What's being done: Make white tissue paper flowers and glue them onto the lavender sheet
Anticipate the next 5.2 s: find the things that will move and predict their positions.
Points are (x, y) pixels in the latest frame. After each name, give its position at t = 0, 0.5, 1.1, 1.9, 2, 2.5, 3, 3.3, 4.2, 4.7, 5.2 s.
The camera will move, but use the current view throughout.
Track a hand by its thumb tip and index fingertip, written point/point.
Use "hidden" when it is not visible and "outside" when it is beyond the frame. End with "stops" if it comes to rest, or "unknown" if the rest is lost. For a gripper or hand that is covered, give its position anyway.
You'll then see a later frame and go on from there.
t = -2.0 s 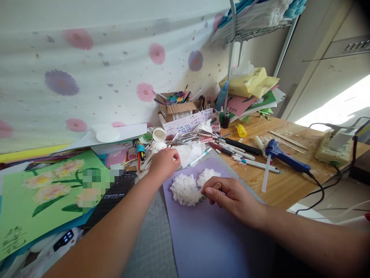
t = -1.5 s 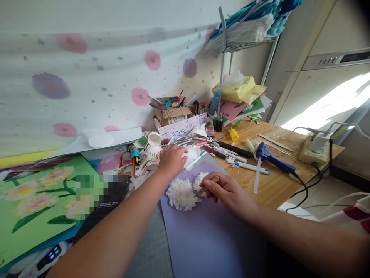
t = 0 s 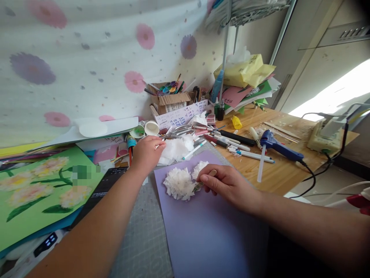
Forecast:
small tweezer-like craft tool: (205, 179) (206, 179) (209, 182) (207, 179) (207, 180) (208, 184) (208, 186) (208, 186) (210, 187) (211, 187) (213, 187)
small white tissue paper piece: hidden hidden hidden (172, 187) (173, 188) (173, 199) (180, 208) (187, 216) (181, 211) (180, 211) (178, 214)
left hand: (163, 144)/(165, 145) (159, 153)/(159, 155) (156, 164)/(163, 163) (170, 190)/(174, 193) (170, 191)/(171, 193) (169, 198)/(161, 206) (175, 203)/(181, 204) (182, 216)/(187, 218) (177, 214)/(184, 212) (175, 212)/(180, 214) (174, 218)/(177, 213)
right hand: (199, 176)/(200, 185) (199, 177)/(200, 186) (202, 181)/(204, 190) (203, 177)/(201, 185) (203, 178)/(201, 186) (206, 185)/(203, 191) (205, 184)/(204, 192) (206, 184)/(205, 192) (206, 185)/(204, 192) (208, 186)/(207, 193) (209, 186)/(207, 193)

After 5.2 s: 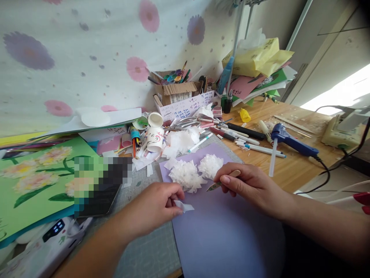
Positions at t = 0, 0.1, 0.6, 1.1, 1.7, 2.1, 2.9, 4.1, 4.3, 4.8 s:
small tweezer-like craft tool: (224, 181) (224, 181) (223, 181) (222, 182) (205, 215) (201, 213) (196, 202) (199, 209) (202, 204) (197, 198)
small white tissue paper piece: (185, 206) (184, 205) (183, 203) (183, 208) (188, 215) (192, 206) (192, 200) (191, 199) (192, 198) (192, 193)
left hand: (181, 210)/(184, 206) (181, 210)/(183, 206) (179, 227)/(188, 201) (179, 199)/(181, 206) (182, 206)/(183, 213) (186, 199)/(190, 205) (186, 195)/(187, 201) (185, 194)/(186, 200) (182, 194)/(187, 198) (185, 196)/(186, 202)
right hand: (220, 179)/(217, 187) (220, 179)/(217, 186) (219, 179)/(216, 187) (219, 181)/(214, 186) (220, 225)/(205, 221) (211, 229)/(198, 220) (206, 222)/(201, 219) (208, 225)/(200, 222) (213, 217)/(204, 214) (208, 213)/(198, 209)

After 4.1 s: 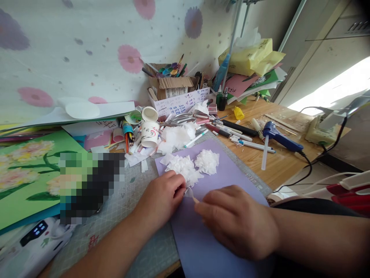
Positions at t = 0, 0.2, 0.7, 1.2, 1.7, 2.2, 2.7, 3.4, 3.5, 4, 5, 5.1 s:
small tweezer-like craft tool: (197, 202) (199, 198) (194, 192) (211, 201) (214, 199) (216, 193) (225, 190) (198, 192) (198, 193) (194, 193) (210, 184) (211, 184)
small white tissue paper piece: hidden hidden hidden hidden hidden (187, 183) (199, 199) (190, 189) (190, 189) (190, 191) stops
left hand: (182, 189)/(183, 195) (178, 188)/(183, 193) (182, 191)/(183, 196) (169, 157)/(172, 158) (184, 129)/(186, 133) (189, 174)/(185, 176) (191, 193)/(194, 194) (184, 189)/(186, 191) (184, 191)/(186, 192) (184, 192)/(186, 196) (175, 143)/(182, 139) (179, 141)/(185, 140)
right hand: (207, 217)/(198, 215) (211, 210)/(202, 207) (206, 206)/(195, 202) (211, 188)/(211, 204) (216, 187)/(209, 203) (220, 179)/(212, 192) (225, 184)/(219, 194) (209, 205)/(199, 206) (208, 206)/(199, 207) (204, 212)/(199, 210) (214, 185)/(204, 189) (214, 185)/(204, 189)

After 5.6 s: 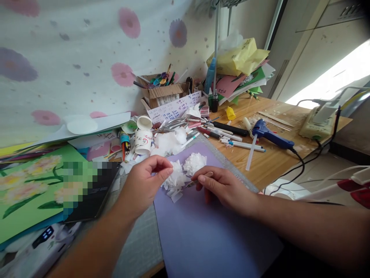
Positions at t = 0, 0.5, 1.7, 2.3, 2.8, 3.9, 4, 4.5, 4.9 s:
small tweezer-like craft tool: (199, 178) (202, 175) (184, 187) (187, 182) (201, 184) (201, 188) (201, 187) (199, 179) (202, 183)
small white tissue paper piece: (174, 175) (182, 189) (172, 187) (172, 185) (172, 190) (172, 190) (172, 190) hidden hidden
small white tissue paper piece: hidden hidden hidden hidden hidden hidden hidden (174, 187) (181, 194)
left hand: (172, 169)/(171, 170) (181, 182)/(179, 180) (172, 181)/(174, 180) (171, 182)/(173, 182) (157, 166)/(159, 165) (174, 146)/(174, 150) (170, 148)/(172, 151) (171, 183)/(170, 189) (175, 192)/(176, 196)
right hand: (197, 177)/(193, 183) (201, 171)/(196, 177) (181, 188)/(178, 194) (183, 183)/(181, 190) (199, 183)/(195, 190) (201, 187)/(194, 194) (202, 186)/(195, 193) (197, 175)/(194, 183) (198, 181)/(195, 189)

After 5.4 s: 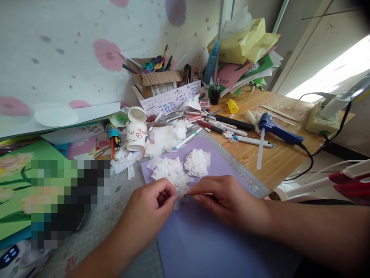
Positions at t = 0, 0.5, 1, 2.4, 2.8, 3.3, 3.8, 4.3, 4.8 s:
small tweezer-like craft tool: (198, 195) (202, 191) (213, 179) (210, 191) (207, 196) (208, 195) (221, 173) (209, 179) (201, 181)
small white tissue paper piece: (179, 198) (171, 199) (188, 190) (186, 194) (182, 196) (182, 196) hidden hidden hidden
small white tissue paper piece: hidden hidden hidden hidden hidden hidden (188, 182) (193, 182) (180, 186)
left hand: (174, 197)/(173, 202) (171, 190)/(166, 197) (184, 181)/(180, 188) (175, 197)/(178, 200) (159, 168)/(160, 167) (172, 146)/(170, 146) (179, 170)/(181, 174) (182, 185)/(185, 191) (167, 190)/(172, 181)
right hand: (197, 198)/(187, 199) (199, 192)/(192, 196) (209, 179)/(202, 184) (209, 196)/(197, 195) (206, 201)/(195, 201) (207, 200)/(196, 201) (217, 174)/(208, 178) (207, 181)/(199, 183) (198, 183)/(191, 184)

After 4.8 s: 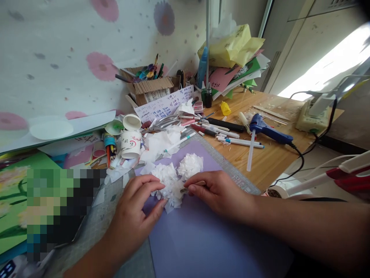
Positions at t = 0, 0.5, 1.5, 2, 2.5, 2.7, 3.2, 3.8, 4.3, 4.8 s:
small tweezer-like craft tool: (193, 186) (195, 179) (199, 181) (198, 183) (198, 184) (204, 176) (198, 182) (193, 186) stops
small white tissue paper piece: (172, 193) (174, 191) (179, 188) (173, 192) (173, 192) (173, 192) hidden hidden hidden hidden
small white tissue paper piece: hidden hidden hidden hidden hidden (176, 165) (187, 192) (182, 191) stops
left hand: (160, 197)/(165, 188) (163, 200)/(169, 196) (168, 194)/(176, 200) (161, 170)/(161, 169) (169, 150)/(170, 155) (170, 160)/(172, 165) (174, 191)/(180, 198) (174, 193)/(178, 196) (175, 195)/(176, 199) (175, 194)/(175, 198)
right hand: (189, 188)/(183, 190) (192, 178)/(189, 184) (195, 182)/(192, 187) (194, 184)/(189, 189) (196, 185)/(191, 190) (200, 175)/(198, 182) (194, 180)/(191, 187) (189, 186)/(184, 191) (187, 189)/(182, 193) (188, 187)/(186, 193)

